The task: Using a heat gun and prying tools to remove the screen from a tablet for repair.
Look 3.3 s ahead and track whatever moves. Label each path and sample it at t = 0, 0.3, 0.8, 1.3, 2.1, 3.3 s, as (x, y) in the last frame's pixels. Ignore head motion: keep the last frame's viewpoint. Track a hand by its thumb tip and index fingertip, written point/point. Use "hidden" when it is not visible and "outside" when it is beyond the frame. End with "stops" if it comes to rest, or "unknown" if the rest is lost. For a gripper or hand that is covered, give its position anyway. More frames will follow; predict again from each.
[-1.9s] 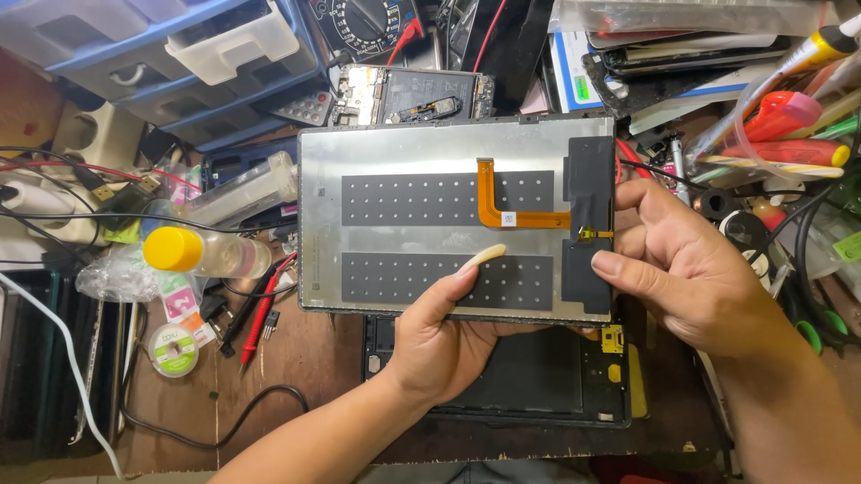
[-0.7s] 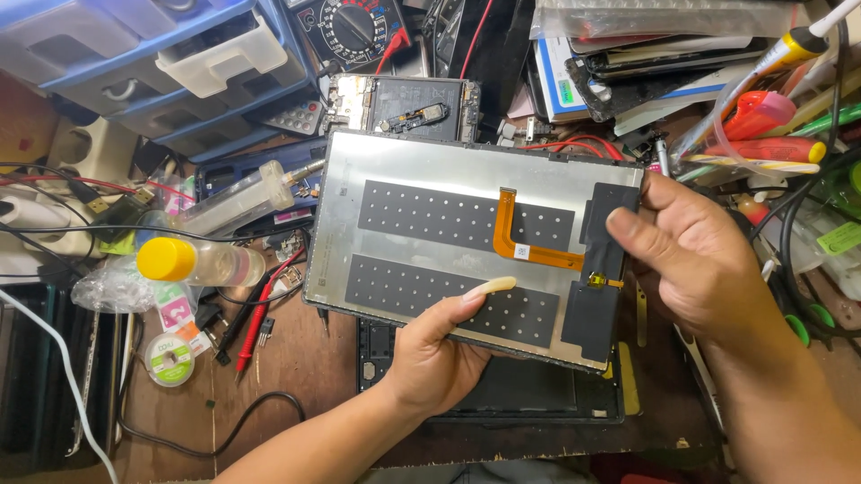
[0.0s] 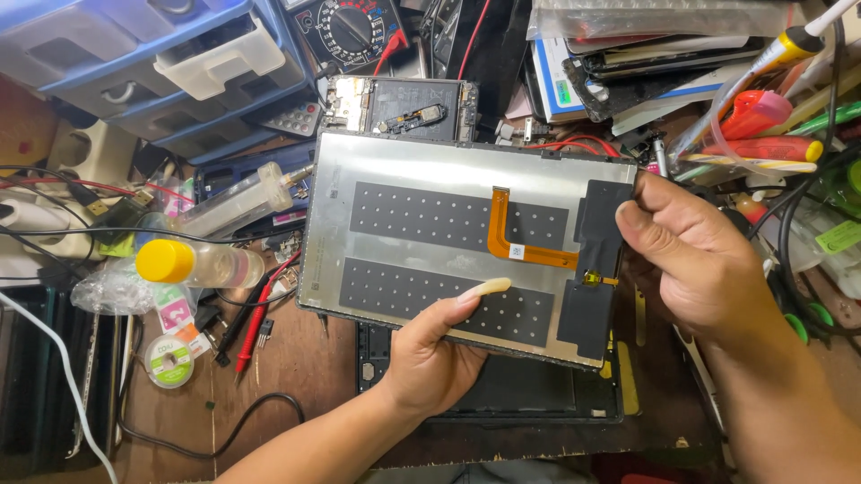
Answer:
tablet screen panel with orange flex cable: (467, 247) (467, 245) (464, 245) (458, 244) (443, 237) (446, 235)
left hand: (465, 302)/(505, 284) (468, 312)/(501, 294) (490, 341)/(486, 309) (475, 337)/(479, 309) (455, 348)/(464, 323) (453, 327)/(483, 295)
right hand: (620, 213)/(590, 211) (638, 191)/(630, 204) (633, 198)/(637, 185) (621, 210)/(621, 184) (607, 225)/(612, 189) (603, 224)/(606, 181)

